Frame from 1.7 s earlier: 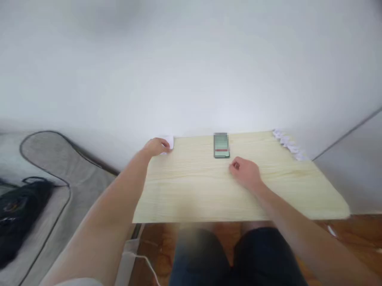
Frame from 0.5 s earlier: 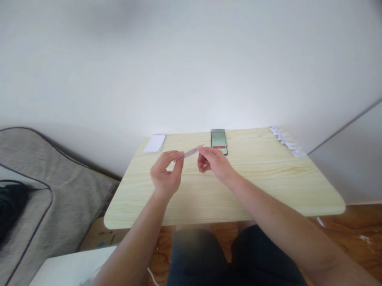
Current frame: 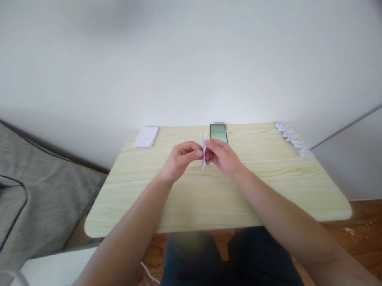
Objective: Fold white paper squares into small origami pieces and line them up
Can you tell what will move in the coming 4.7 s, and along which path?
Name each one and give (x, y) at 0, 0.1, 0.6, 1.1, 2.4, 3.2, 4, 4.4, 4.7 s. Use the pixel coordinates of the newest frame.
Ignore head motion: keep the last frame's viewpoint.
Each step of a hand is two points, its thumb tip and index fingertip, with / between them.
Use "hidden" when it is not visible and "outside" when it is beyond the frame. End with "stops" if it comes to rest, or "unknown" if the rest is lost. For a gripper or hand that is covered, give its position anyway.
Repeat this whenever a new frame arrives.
white paper sheet: (205, 150) (204, 152) (200, 156) (214, 164) (230, 88) (220, 107) (210, 99) (211, 99) (213, 95)
white paper sheet: (202, 149) (202, 152) (150, 130) (148, 134) stops
left hand: (202, 152)/(201, 157) (203, 152)/(201, 159) (153, 128)/(151, 131) (179, 134)/(178, 137) (215, 83)/(223, 82) (214, 95)/(212, 92) (203, 79)/(202, 77) (202, 81)/(203, 78) (205, 73)/(203, 71)
right hand: (206, 141)/(207, 152) (205, 144)/(206, 154) (206, 151)/(211, 157) (222, 160)/(224, 165) (248, 72)/(241, 66) (229, 90)/(227, 103) (223, 96)/(220, 111) (221, 97)/(220, 114) (224, 93)/(225, 111)

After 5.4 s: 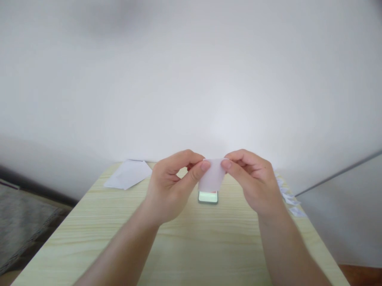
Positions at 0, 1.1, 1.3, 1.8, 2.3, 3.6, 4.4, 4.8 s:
white paper sheet: (213, 174) (221, 170) (219, 177) (218, 165) (214, 163) (210, 168) stops
left hand: (208, 166)/(207, 172) (212, 172)/(207, 182) (212, 176)/(205, 187) (205, 167)/(199, 178) (202, 172)/(205, 155) (202, 156)/(204, 168) (208, 162)/(209, 168) (207, 162)/(196, 180)
right hand: (225, 162)/(223, 166) (224, 164)/(223, 164) (220, 168)/(217, 171) (225, 161)/(222, 166) (226, 162)/(228, 174) (223, 164)/(224, 166) (221, 165)/(223, 168) (222, 166)/(226, 170)

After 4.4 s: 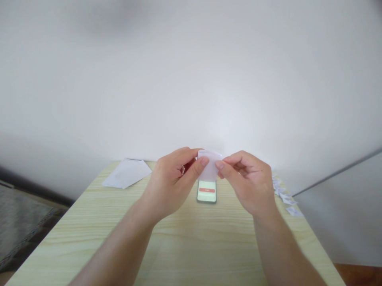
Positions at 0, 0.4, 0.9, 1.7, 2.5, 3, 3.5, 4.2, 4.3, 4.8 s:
white paper sheet: (209, 165) (210, 168) (210, 175) (211, 177) (211, 187) (212, 184) (216, 170) (213, 173) (214, 172) (216, 170)
left hand: (207, 161)/(207, 168) (205, 162)/(194, 179) (202, 163)/(194, 182) (208, 168)/(203, 183) (210, 170)/(208, 191) (212, 169)/(199, 188) (211, 170)/(197, 188) (215, 170)/(214, 185) (214, 172)/(201, 187) (212, 175)/(195, 188)
right hand: (219, 165)/(222, 168) (220, 166)/(224, 170) (221, 173)/(224, 171) (221, 171)/(227, 176) (221, 171)/(221, 182) (223, 164)/(224, 178) (228, 157)/(227, 170) (225, 160)/(224, 173) (227, 159)/(226, 172) (228, 157)/(225, 167)

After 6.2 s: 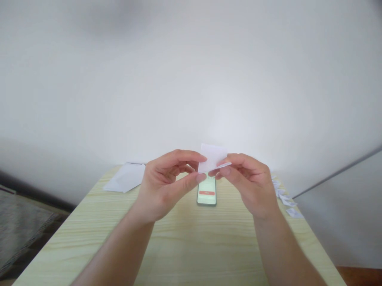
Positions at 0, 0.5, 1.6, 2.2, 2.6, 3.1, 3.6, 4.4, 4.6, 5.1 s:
white paper sheet: (214, 158) (213, 161) (213, 167) (209, 170) (208, 169) (207, 170) (209, 167) stops
left hand: (205, 177)/(204, 163) (204, 177)/(202, 172) (205, 175)/(195, 165) (206, 175)/(197, 167) (208, 175)/(202, 169) (204, 172)/(205, 173) (211, 177)/(209, 172) (208, 174)/(207, 171) (207, 172)/(206, 170) (206, 170)/(205, 169)
right hand: (222, 170)/(220, 165) (219, 173)/(219, 174) (219, 171)/(228, 173) (216, 169)/(214, 171) (215, 173)/(212, 170) (216, 171)/(214, 164) (218, 168)/(215, 164) (218, 169)/(215, 165) (220, 167)/(217, 163) (219, 170)/(213, 163)

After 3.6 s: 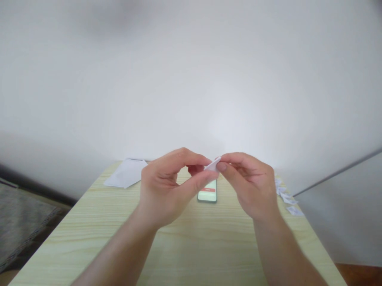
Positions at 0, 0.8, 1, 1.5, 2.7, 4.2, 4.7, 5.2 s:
white paper sheet: (212, 165) (214, 165) (215, 165) (214, 164) (213, 163) (209, 178) (210, 178) (215, 178)
left hand: (214, 175)/(212, 170) (211, 172)/(211, 169) (210, 170)/(209, 168) (209, 168)/(208, 167) (210, 166)/(208, 165) (207, 175)/(208, 173) (206, 172)/(202, 177) (211, 172)/(203, 192)
right hand: (221, 166)/(218, 162) (221, 167)/(218, 163) (224, 165)/(220, 161) (223, 168)/(216, 160) (223, 168)/(213, 159) (220, 169)/(215, 169) (221, 169)/(217, 171) (222, 164)/(219, 169)

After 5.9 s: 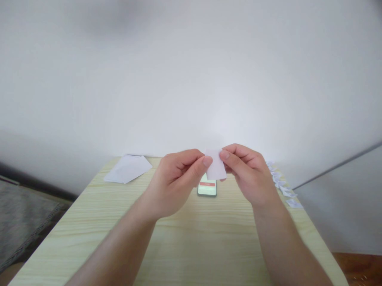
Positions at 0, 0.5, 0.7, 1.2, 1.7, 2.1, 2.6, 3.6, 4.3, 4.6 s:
white paper sheet: (215, 164) (211, 159) (214, 160) (219, 245) outside outside (211, 273) (202, 275) (201, 273) (199, 272)
left hand: (209, 160)/(200, 181) (207, 159)/(196, 178) (213, 162)/(204, 178) (213, 255)/(207, 268) outside outside/(208, 271) outside/(208, 274) outside outside outside
right hand: (223, 152)/(218, 161) (221, 156)/(218, 165) (224, 157)/(221, 165) (237, 263)/(237, 232) outside outside outside (214, 284)/(211, 284) (212, 277)/(214, 278) (210, 278)/(213, 278)

